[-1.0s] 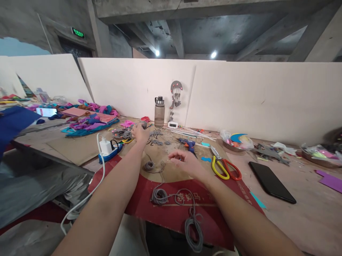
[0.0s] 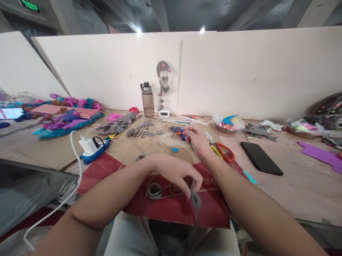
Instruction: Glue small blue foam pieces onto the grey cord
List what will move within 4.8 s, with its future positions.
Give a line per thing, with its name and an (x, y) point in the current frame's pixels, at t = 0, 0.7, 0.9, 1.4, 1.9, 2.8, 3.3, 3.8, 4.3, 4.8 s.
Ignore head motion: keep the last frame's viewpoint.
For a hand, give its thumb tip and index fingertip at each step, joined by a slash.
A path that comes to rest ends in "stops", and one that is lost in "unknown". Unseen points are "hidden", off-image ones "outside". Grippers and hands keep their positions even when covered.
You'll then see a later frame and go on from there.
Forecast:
large grey cord coil: (196, 198) (156, 117) (142, 116) (163, 157) (172, 152) (158, 165) (168, 164) stops
left hand: (191, 202)/(190, 194) (159, 117)/(156, 118) (147, 114)/(142, 115) (157, 155)/(166, 149) (171, 152)/(172, 152) (165, 119)/(161, 125) (181, 132)/(179, 141) (133, 101)/(136, 112) (174, 122)/(177, 120) (145, 113)/(143, 118)
right hand: (184, 132)/(185, 130) (194, 121)/(190, 126) (221, 103)/(220, 106) (210, 108)/(211, 112) (183, 125)/(183, 131) (165, 158)/(163, 151) (175, 135)/(176, 135) (211, 115)/(207, 121) (182, 125)/(182, 132) (184, 125)/(183, 131)

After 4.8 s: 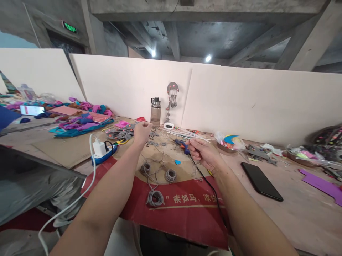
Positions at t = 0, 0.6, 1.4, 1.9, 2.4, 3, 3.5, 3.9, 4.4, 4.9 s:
large grey cord coil: (170, 175) (170, 175) (170, 175) (170, 175) (170, 175) (170, 175) (166, 177) (159, 183) stops
left hand: (155, 124)/(152, 129) (180, 138)/(177, 143) (185, 140)/(178, 145) (148, 120)/(147, 125) (151, 126)/(148, 128) (181, 141)/(176, 145) (164, 126)/(161, 131) (175, 132)/(175, 135) (185, 148)/(184, 154) (178, 154)/(178, 155)
right hand: (190, 140)/(187, 145) (185, 142)/(184, 147) (184, 142)/(184, 148) (189, 139)/(188, 144) (180, 149)/(180, 154) (184, 144)/(183, 149) (167, 188)/(163, 178) (183, 143)/(182, 144) (184, 143)/(182, 145) (185, 169)/(185, 171)

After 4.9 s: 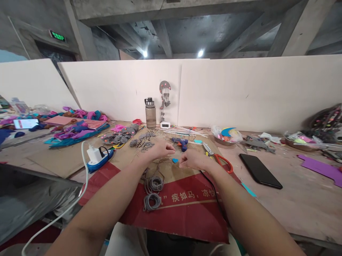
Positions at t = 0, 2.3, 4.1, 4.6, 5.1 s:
small blue foam piece: (175, 161) (168, 133) (171, 138) (171, 135) (165, 134)
blue hot glue gun: (182, 144) (182, 144) (183, 144) (184, 143) (196, 121)
left hand: (174, 153)/(175, 154) (173, 135)/(170, 139) (174, 138)/(172, 142) (173, 136)/(171, 140) (168, 135)/(164, 138)
right hand: (182, 167)/(182, 169) (179, 211)/(162, 223) (182, 142)/(185, 147) (187, 148)/(187, 148) (194, 134)/(191, 132)

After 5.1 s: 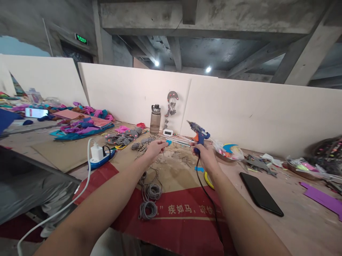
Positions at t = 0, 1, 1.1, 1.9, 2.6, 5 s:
blue hot glue gun: (200, 133) (189, 145) (189, 145) (188, 146) (190, 145) hidden
right hand: (197, 145)/(194, 143) (186, 152)/(186, 148) stops

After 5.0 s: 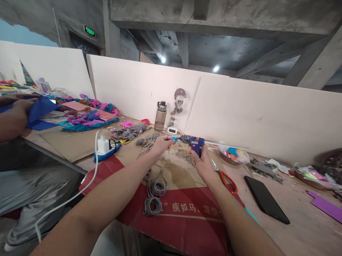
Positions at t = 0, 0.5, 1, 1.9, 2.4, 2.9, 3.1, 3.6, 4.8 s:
small blue foam piece: (175, 139) (175, 139) (179, 141) (182, 142) (183, 146) (183, 146) (184, 147) (186, 149) (188, 150)
left hand: (178, 141)/(173, 142) (178, 141)/(173, 143) (182, 142)/(177, 144) (185, 144)/(182, 145) (186, 148)/(182, 148) (185, 149)/(182, 148) (185, 149)/(183, 149) (188, 152)/(185, 150) (190, 153)/(187, 152)

